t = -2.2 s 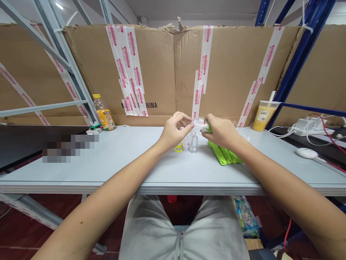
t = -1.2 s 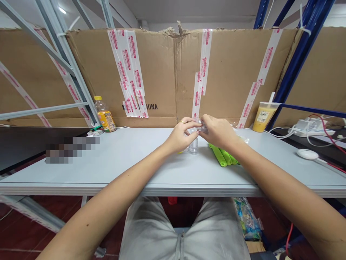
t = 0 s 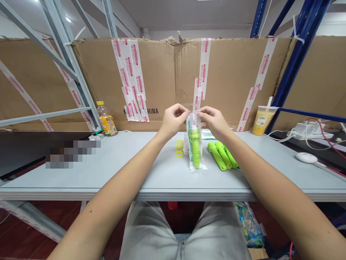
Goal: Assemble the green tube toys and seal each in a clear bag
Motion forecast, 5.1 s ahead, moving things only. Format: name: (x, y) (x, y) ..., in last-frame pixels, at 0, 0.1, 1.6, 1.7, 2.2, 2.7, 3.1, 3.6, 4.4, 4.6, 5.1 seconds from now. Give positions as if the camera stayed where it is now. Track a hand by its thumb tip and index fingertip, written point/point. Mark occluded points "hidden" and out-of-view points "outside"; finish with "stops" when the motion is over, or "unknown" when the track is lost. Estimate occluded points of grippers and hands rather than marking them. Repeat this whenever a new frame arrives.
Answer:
green tube toy in clear bag: (195, 147) (198, 151) (194, 155) (195, 155) (196, 155) (197, 155) (196, 155) (192, 157) (195, 160) (198, 160) (200, 160)
left hand: (190, 113)/(188, 114) (191, 118)/(189, 116) (189, 121)/(188, 119) (189, 122)/(189, 118) (189, 122)/(189, 119) (188, 123)/(190, 123) (188, 122)/(187, 124) (193, 123)/(183, 124) (193, 124)/(191, 130) (193, 122)/(190, 129) (193, 120)/(190, 128)
right hand: (196, 114)/(198, 115) (198, 117)/(199, 118) (197, 123)/(199, 121) (198, 123)/(200, 121) (198, 124)/(198, 121) (197, 123)/(198, 121) (198, 124)/(200, 123) (199, 128)/(196, 124) (195, 125)/(196, 131) (199, 123)/(199, 129) (201, 121)/(200, 128)

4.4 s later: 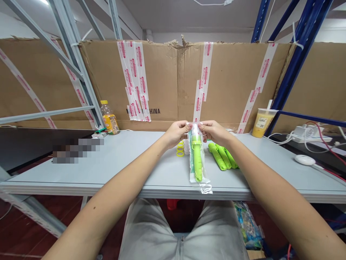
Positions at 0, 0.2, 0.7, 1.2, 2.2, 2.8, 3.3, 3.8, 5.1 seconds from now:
green tube toy in clear bag: (197, 156) (200, 156) (202, 156) (196, 129) (170, 130) (160, 130) stops
green tube handle: (217, 157) (217, 157) (217, 157) (217, 157) (217, 157) (217, 157) (217, 157) (218, 158) (209, 141)
left hand: (195, 124)/(192, 130) (194, 122)/(192, 129) (195, 121)/(191, 128) (178, 110)/(178, 113) (155, 123)/(155, 125) (167, 134)/(168, 133) (176, 128)/(178, 129) (185, 137)/(186, 138) (185, 149)/(181, 143)
right hand: (197, 125)/(197, 131) (200, 123)/(200, 130) (202, 121)/(201, 128) (211, 110)/(212, 121) (206, 119)/(211, 124) (205, 126)/(210, 131) (207, 148)/(213, 142) (207, 152)/(209, 147) (206, 133)/(209, 130)

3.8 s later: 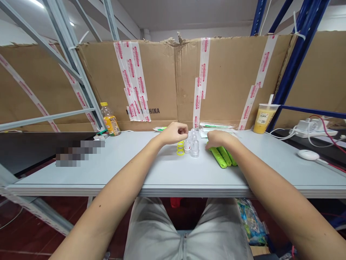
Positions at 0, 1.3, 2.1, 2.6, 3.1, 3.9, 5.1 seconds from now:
green tube handle: (218, 156) (208, 139) (214, 121) (200, 131) (195, 127) (197, 129) (204, 129)
yellow ring: (181, 153) (181, 153) (177, 145) (187, 125) (190, 124) (194, 124) (192, 120)
left hand: (185, 136)/(185, 137) (184, 148)/(181, 142) (177, 145)/(173, 143) (188, 123)/(184, 121) (191, 120)/(188, 121) (192, 122)/(193, 124) (195, 118)/(190, 122)
right hand: (207, 150)/(209, 145) (206, 131)/(209, 128) (212, 116)/(215, 105) (195, 133)/(192, 130) (193, 125)/(195, 131) (189, 130)/(197, 136) (194, 114)/(198, 127)

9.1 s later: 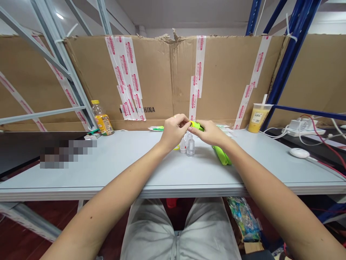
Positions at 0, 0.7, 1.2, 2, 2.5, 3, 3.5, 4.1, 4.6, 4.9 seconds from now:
green tube handle: (198, 127) (199, 132) (197, 132) (201, 139) (199, 132) (204, 125) (197, 124) (191, 125) stops
yellow ring: (192, 123) (193, 128) (189, 131) (192, 137) (193, 132) (195, 114) (190, 118) (186, 118) (186, 120) (187, 122)
left hand: (189, 124)/(189, 127) (197, 125)/(192, 127) (192, 135)/(186, 135) (194, 140)/(191, 132) (190, 132)/(195, 129) (188, 123)/(196, 123) (188, 121)/(186, 119) (181, 117)/(181, 123) (180, 122)/(179, 125) (183, 126)/(182, 127)
right hand: (188, 128)/(192, 132) (190, 138)/(200, 139) (187, 135)/(198, 139) (191, 134)/(197, 143) (192, 133)/(198, 137) (195, 118)/(199, 126) (192, 128)/(188, 117) (188, 130)/(186, 116) (188, 131)/(186, 121) (189, 131)/(188, 121)

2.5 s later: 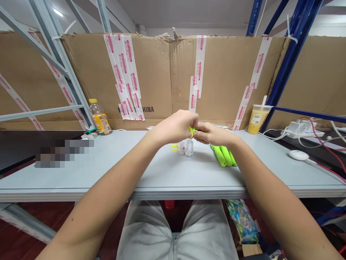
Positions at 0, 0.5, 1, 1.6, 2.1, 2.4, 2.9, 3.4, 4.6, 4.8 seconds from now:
green tube handle: (198, 134) (203, 127) (196, 125) (190, 126) stops
yellow ring: (192, 133) (194, 115) (189, 119) (185, 118) (186, 121) (186, 122) (186, 121) (184, 121) (186, 118) (183, 122)
left hand: (190, 134)/(194, 130) (187, 123)/(195, 124) (187, 122)/(186, 120) (180, 118)/(180, 124) (179, 123)/(178, 125) (182, 127)/(181, 128) (181, 119)/(181, 122) (173, 125)/(173, 127) (186, 116)/(185, 114) (185, 120)/(185, 117)
right hand: (191, 134)/(197, 139) (194, 118)/(199, 127) (191, 128)/(187, 117) (187, 131)/(186, 116) (187, 132)/(185, 122) (189, 132)/(187, 121) (190, 131)/(185, 120) (190, 133)/(187, 126) (190, 131)/(187, 117) (185, 131)/(186, 122)

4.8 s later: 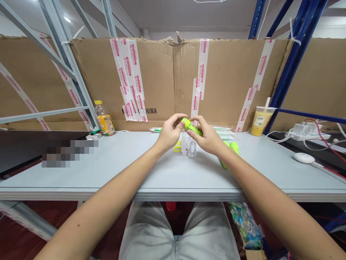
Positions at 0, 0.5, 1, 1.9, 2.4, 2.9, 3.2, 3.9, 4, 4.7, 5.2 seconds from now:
green tube handle: (194, 128) (196, 128) (195, 128) (195, 137) (197, 132) (194, 129) (196, 129) (196, 130) (199, 133) (202, 125) (205, 127)
yellow ring: (187, 123) (196, 127) (194, 128) (192, 136) (195, 131) (192, 128) (193, 128) (194, 129) (193, 130) (196, 122) (200, 124)
left hand: (188, 121)/(188, 118) (194, 129)/(196, 124) (197, 130)/(194, 126) (192, 126)/(181, 140) (194, 129)/(194, 128) (195, 129)/(188, 132) (196, 130)/(190, 131) (196, 132)/(195, 127) (195, 130)/(191, 131) (181, 124)/(177, 131) (185, 145)/(187, 143)
right hand: (188, 132)/(189, 123) (197, 129)/(195, 126) (195, 132)/(192, 132) (191, 141)/(188, 138) (192, 137)/(191, 135) (192, 133)/(196, 137) (194, 134)/(194, 135) (200, 129)/(194, 135) (197, 128)/(192, 134) (195, 129)/(194, 127) (198, 129)/(201, 130)

